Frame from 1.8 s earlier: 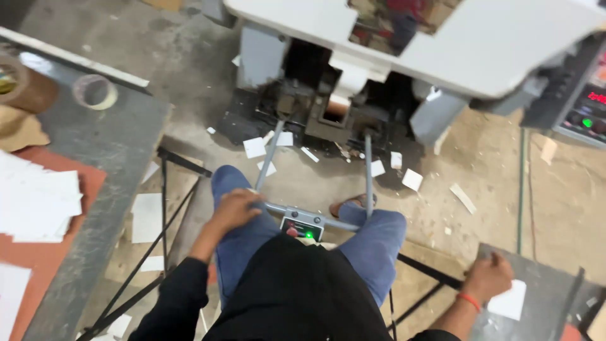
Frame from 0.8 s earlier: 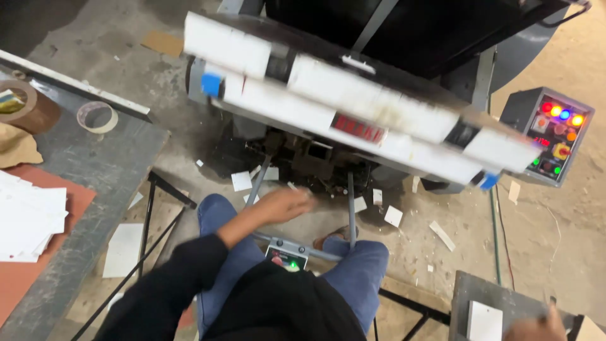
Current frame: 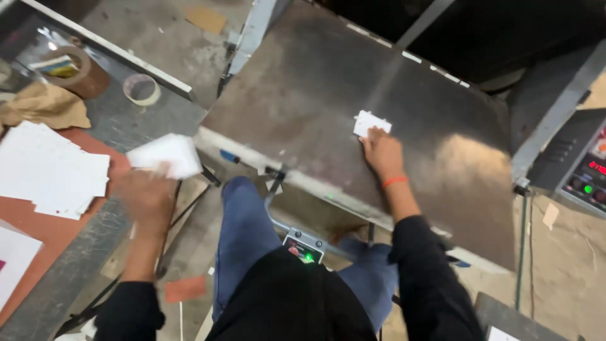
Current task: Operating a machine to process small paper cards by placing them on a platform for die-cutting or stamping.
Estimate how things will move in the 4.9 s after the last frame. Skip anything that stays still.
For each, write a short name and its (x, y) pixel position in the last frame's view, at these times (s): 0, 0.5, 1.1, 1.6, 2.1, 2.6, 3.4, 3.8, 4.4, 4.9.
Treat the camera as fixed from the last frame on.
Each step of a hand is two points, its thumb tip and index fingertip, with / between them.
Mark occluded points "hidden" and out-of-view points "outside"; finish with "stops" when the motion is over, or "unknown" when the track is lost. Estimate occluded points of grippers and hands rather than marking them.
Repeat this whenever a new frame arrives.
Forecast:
small white paper card: (167, 155) (79, 169) hidden hidden hidden hidden hidden hidden hidden hidden
small white paper card: (372, 126) hidden hidden hidden (355, 157) (86, 158) (103, 179) stops
small white paper card: (502, 335) outside outside (445, 268) (368, 157) (381, 108) hidden hidden (391, 95) (295, 187)
small white paper card: hidden hidden hidden outside outside (503, 340) (499, 337) (504, 338) (525, 226) (361, 139)
left hand: (173, 182)/(172, 174) (104, 191)/(92, 183) (301, 216)/(301, 210) (322, 195)/(322, 192) (355, 206)/(359, 171) (99, 183)/(101, 169) (301, 233)/(308, 223) (301, 211)/(300, 207) (370, 167)/(372, 163) (281, 210)/(294, 195)
right hand: (365, 138)/(370, 130) (422, 163)/(424, 160) outside outside/(566, 335) (375, 175)/(374, 159) (371, 118)/(383, 112) (485, 334)/outside (480, 330)/(482, 336) (518, 258)/(520, 246) (360, 162)/(356, 146)

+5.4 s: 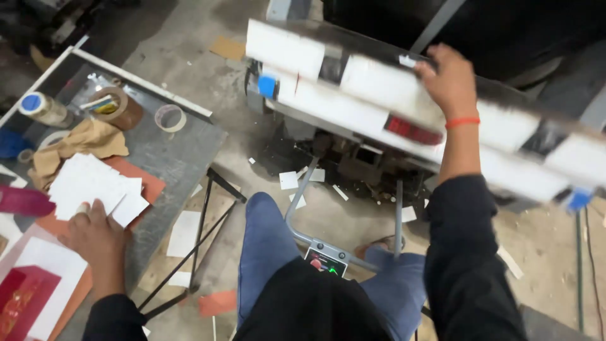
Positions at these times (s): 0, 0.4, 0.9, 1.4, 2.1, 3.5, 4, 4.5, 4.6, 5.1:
small white paper card: (413, 62) hidden hidden hidden (290, 195) (159, 182) hidden hidden hidden hidden
small white paper card: outside outside outside (485, 283) (374, 149) hidden (421, 63) (354, 197) (300, 196) (115, 190)
small white paper card: hidden hidden hidden outside outside outside outside (373, 161) (377, 147) hidden
left hand: (105, 220)/(98, 209) (195, 199)/(194, 189) (318, 232)/(317, 224) (340, 214)/(343, 211) (281, 213)/(291, 202) outside (466, 309)/(465, 304) (342, 228)/(353, 201) (290, 213)/(298, 202) (107, 213)/(101, 200)
right hand: (417, 74)/(428, 58) (527, 317)/(539, 313) outside unknown

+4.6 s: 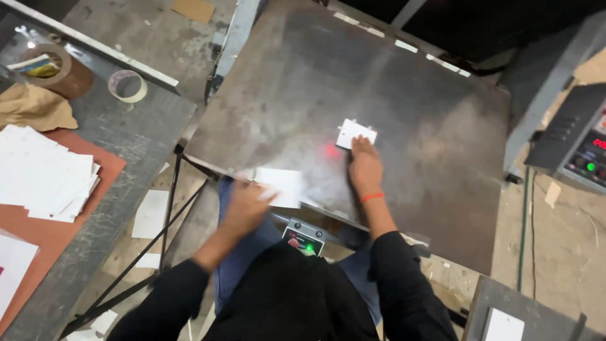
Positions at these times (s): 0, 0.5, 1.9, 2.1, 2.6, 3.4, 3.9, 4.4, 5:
small white paper card: (278, 188) (64, 179) hidden hidden hidden hidden hidden hidden hidden
small white paper card: (357, 135) hidden hidden (382, 97) (268, 175) (65, 176) hidden hidden hidden
small white paper card: (505, 327) hidden hidden (496, 196) (358, 133) hidden hidden hidden (331, 176)
small white paper card: hidden hidden (509, 333) (509, 333) (509, 333) (504, 332) (502, 332) (445, 258) (356, 141)
left hand: (266, 204)/(276, 192) (55, 206)/(47, 190) (333, 206)/(327, 204) (383, 166)/(380, 162) (264, 196)/(272, 184) (125, 180)/(120, 169) (293, 221)/(295, 210) (311, 198)/(300, 198) (322, 218)/(331, 185)
right hand: (358, 155)/(355, 139) (410, 40)/(422, 20) unknown

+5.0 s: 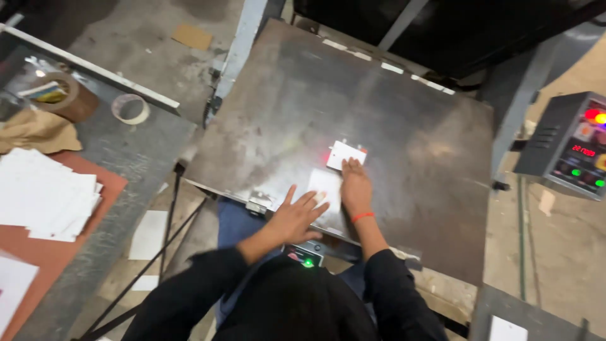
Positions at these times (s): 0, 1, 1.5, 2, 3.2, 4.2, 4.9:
small white paper card: (324, 191) (72, 192) hidden hidden hidden hidden hidden
small white paper card: (347, 157) hidden hidden (394, 60) (76, 194) hidden hidden
small white paper card: (508, 331) (508, 331) (546, 331) (605, 332) hidden hidden (356, 142)
small white paper card: hidden hidden hidden (513, 333) (513, 333) (515, 333) (390, 159)
left hand: (317, 232)/(324, 200) (208, 182)/(208, 180) (290, 235)/(289, 230) (331, 194)/(329, 192) (61, 216)/(52, 201) (285, 218)/(285, 212) (360, 184)/(359, 155)

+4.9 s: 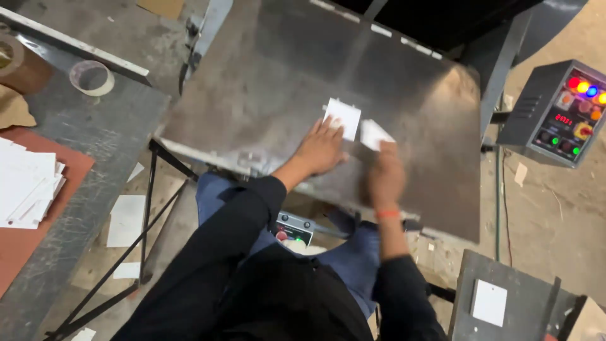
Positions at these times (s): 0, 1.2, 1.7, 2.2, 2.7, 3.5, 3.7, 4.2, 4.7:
small white paper card: (342, 118) (30, 180) hidden hidden hidden hidden hidden hidden hidden
small white paper card: (377, 135) hidden hidden (381, 38) (316, 172) (35, 179) hidden hidden hidden
small white paper card: (490, 303) (488, 293) (495, 294) (551, 262) (339, 131) hidden hidden hidden hidden
left hand: (346, 163)/(345, 132) (200, 169)/(201, 162) (281, 203)/(280, 200) (329, 192)/(323, 189) (304, 215)/(315, 182) (48, 196)/(32, 185) (185, 173)/(182, 167) (287, 213)/(284, 210) (310, 186)/(310, 183)
right hand: (381, 162)/(380, 146) (472, 295)/(477, 290) (485, 284)/(489, 278) (547, 289)/(551, 272) (340, 151)/(334, 137) (436, 208)/(437, 198) (478, 276)/(490, 290) (472, 294)/(478, 294) (547, 278)/(548, 268)

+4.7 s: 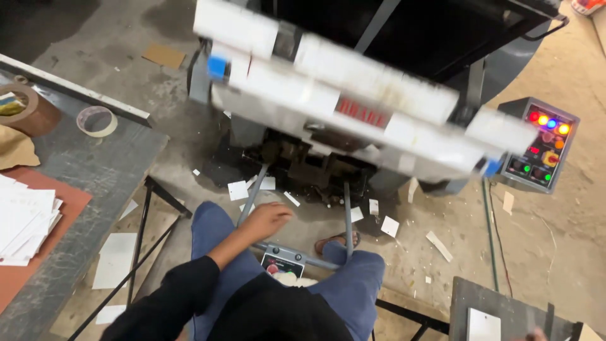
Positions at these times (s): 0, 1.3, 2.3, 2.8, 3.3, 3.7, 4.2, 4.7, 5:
small white paper card: hidden hidden hidden (331, 130) (197, 205) (27, 212) hidden hidden hidden
small white paper card: (484, 326) (484, 326) (482, 330) (421, 191) (326, 149) (357, 70) hidden hidden hidden
left hand: (291, 217)/(291, 214) (11, 243)/outside (268, 234)/(269, 231) (341, 178)/(345, 173) (192, 224)/(192, 213) (9, 238)/outside (203, 204)/(201, 199) (268, 234)/(268, 228) (274, 231)/(278, 225)
right hand: (520, 301)/(521, 291) (391, 178)/(392, 175) (477, 337)/outside (427, 217)/(426, 202) (331, 161)/(324, 152) (347, 103)/(354, 92) (469, 318)/(484, 329) (480, 335)/outside outside/(493, 336)

